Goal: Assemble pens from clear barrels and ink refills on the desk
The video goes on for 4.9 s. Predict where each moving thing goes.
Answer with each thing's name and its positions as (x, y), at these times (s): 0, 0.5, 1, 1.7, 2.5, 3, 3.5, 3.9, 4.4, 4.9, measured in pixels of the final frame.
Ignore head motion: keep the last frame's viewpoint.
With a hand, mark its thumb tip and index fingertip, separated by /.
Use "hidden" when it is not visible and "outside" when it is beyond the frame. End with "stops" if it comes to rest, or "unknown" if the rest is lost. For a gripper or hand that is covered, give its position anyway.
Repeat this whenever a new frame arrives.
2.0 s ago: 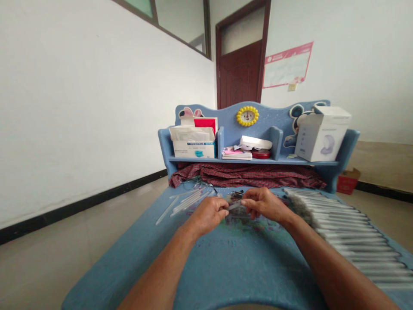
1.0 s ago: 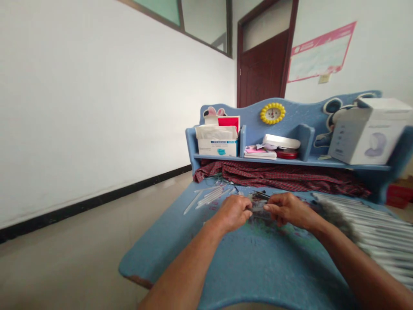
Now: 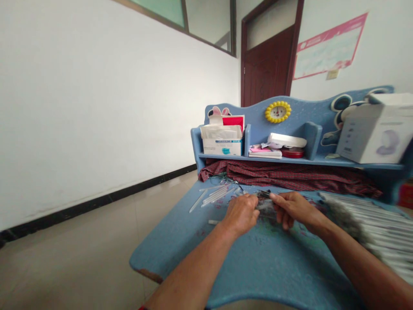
clear pen barrel: (265, 204) (264, 201) (265, 206) (277, 189) (274, 193) (271, 195) (265, 200) (264, 202) (266, 201) (268, 195)
left hand: (258, 212)/(257, 209) (256, 205)/(253, 203) (209, 224)/(212, 226) (262, 204)/(256, 199) (261, 210)/(255, 205) (266, 218)/(262, 214) (264, 223)/(262, 222) (264, 223)/(262, 224) (265, 218)/(262, 217) (267, 210)/(261, 211)
right hand: (268, 196)/(275, 211) (263, 196)/(267, 205) (267, 195)/(270, 202) (286, 178)/(287, 187) (281, 181)/(283, 190) (272, 188)/(273, 196) (264, 198)/(263, 202) (264, 199)/(263, 204) (265, 191)/(265, 197) (273, 185)/(275, 186)

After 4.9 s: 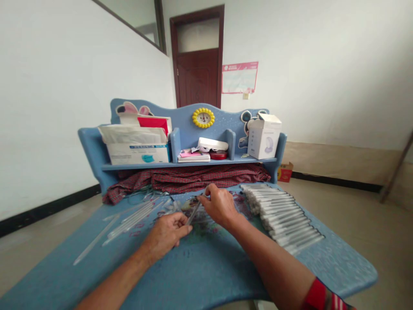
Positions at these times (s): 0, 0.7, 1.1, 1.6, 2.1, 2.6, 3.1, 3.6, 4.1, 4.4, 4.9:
left hand: (195, 227)/(189, 229) (197, 228)/(191, 233) (196, 233)/(193, 237) (195, 235)/(192, 238) (194, 236)/(192, 239) (186, 229)/(184, 234) (178, 221)/(176, 228) (161, 220)/(162, 223) (169, 220)/(168, 222) (168, 226)/(169, 227) (140, 224)/(142, 222)
right hand: (200, 197)/(204, 196) (202, 217)/(199, 212) (251, 184)/(246, 184) (264, 188)/(259, 188) (240, 189)/(237, 189) (234, 195)/(232, 196) (234, 196)/(233, 197) (221, 206)/(219, 207) (218, 204)/(215, 204) (218, 205)/(217, 203) (217, 206)/(215, 207)

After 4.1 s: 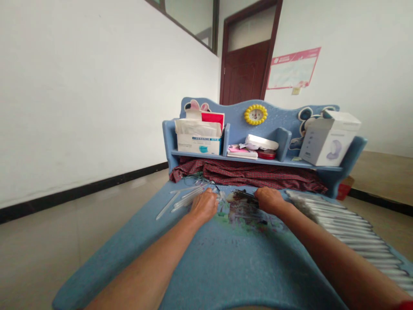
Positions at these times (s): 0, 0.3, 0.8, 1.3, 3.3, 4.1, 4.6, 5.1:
black pen end plug: hidden hidden (282, 247) (282, 247) (282, 247) (282, 247) (282, 247) (280, 229)
left hand: (217, 202)/(215, 203) (217, 207)/(217, 207) (197, 199)/(197, 197) (201, 201)/(202, 201) (213, 198)/(218, 195) (217, 204)/(221, 204) (229, 211)/(233, 211) (234, 208)/(232, 208)
right hand: (262, 200)/(258, 198) (262, 200)/(259, 198) (262, 201)/(257, 201) (267, 203)/(264, 206) unknown

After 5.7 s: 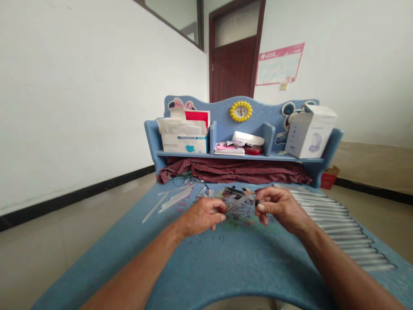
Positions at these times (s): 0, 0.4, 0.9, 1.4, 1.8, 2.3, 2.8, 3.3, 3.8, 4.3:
clear pen barrel: (236, 206) (238, 211) (238, 215) (240, 217) stops
left hand: (226, 219)/(227, 218) (231, 224)/(231, 223) (235, 229)/(233, 227) (237, 232)/(235, 231) (237, 233)/(236, 232) (236, 236)/(235, 234) (235, 236)/(234, 234) (233, 237)/(232, 235) stops
right hand: (258, 209)/(258, 204) (256, 202)/(255, 198) (256, 202)/(255, 198) (256, 202)/(255, 199) (255, 204)/(253, 200) (257, 207)/(258, 208) (257, 210)/(256, 214) (256, 208)/(262, 222) stops

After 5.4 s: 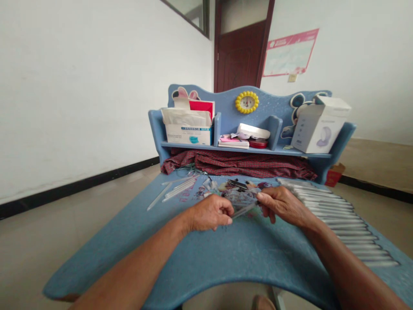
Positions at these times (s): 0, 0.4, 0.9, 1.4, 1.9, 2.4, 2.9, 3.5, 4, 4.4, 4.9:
clear pen barrel: (243, 211) (242, 211) (241, 213) (242, 204) (246, 203) (243, 208) (241, 209) (255, 191) (254, 189) (249, 193) (252, 193)
small clear pen tip: hidden hidden hidden hidden hidden hidden hidden (217, 187) (223, 189) (226, 193) (234, 206)
left hand: (234, 225)/(233, 222) (234, 225)/(233, 222) (231, 227)/(231, 223) (236, 223)/(232, 217) (208, 191)/(208, 194) unknown
right hand: (256, 199)/(264, 215) (255, 202)/(262, 213) (252, 201)/(264, 216) (250, 202)/(254, 212) (249, 198)/(250, 208) (246, 199)/(248, 209) (244, 200)/(249, 210) (253, 190)/(254, 191) (255, 191)/(256, 191) (252, 192)/(252, 191) (255, 189)/(252, 191)

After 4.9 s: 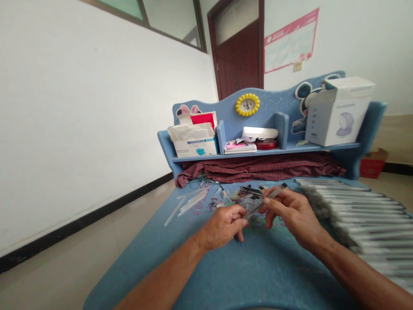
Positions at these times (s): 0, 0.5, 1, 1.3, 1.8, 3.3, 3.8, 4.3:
clear pen barrel: (263, 201) (261, 209) (254, 212) (254, 212) (255, 213) (259, 204) (257, 199) (245, 216)
black pen end plug: (284, 185) (270, 193) (259, 194) (258, 194) (259, 194) (265, 181) (268, 177) hidden
left hand: (249, 223)/(250, 223) (255, 235)/(254, 234) (253, 238)/(254, 236) (253, 238)/(257, 236) (252, 239)/(252, 237) (234, 207)/(232, 207) (249, 221)/(246, 221) (244, 223)/(243, 225)
right hand: (264, 198)/(263, 200) (257, 215)/(257, 221) (251, 218)/(252, 224) (249, 218)/(250, 223) (249, 219)/(251, 223) (252, 208)/(250, 213) (250, 202)/(254, 212) (258, 222)/(250, 219)

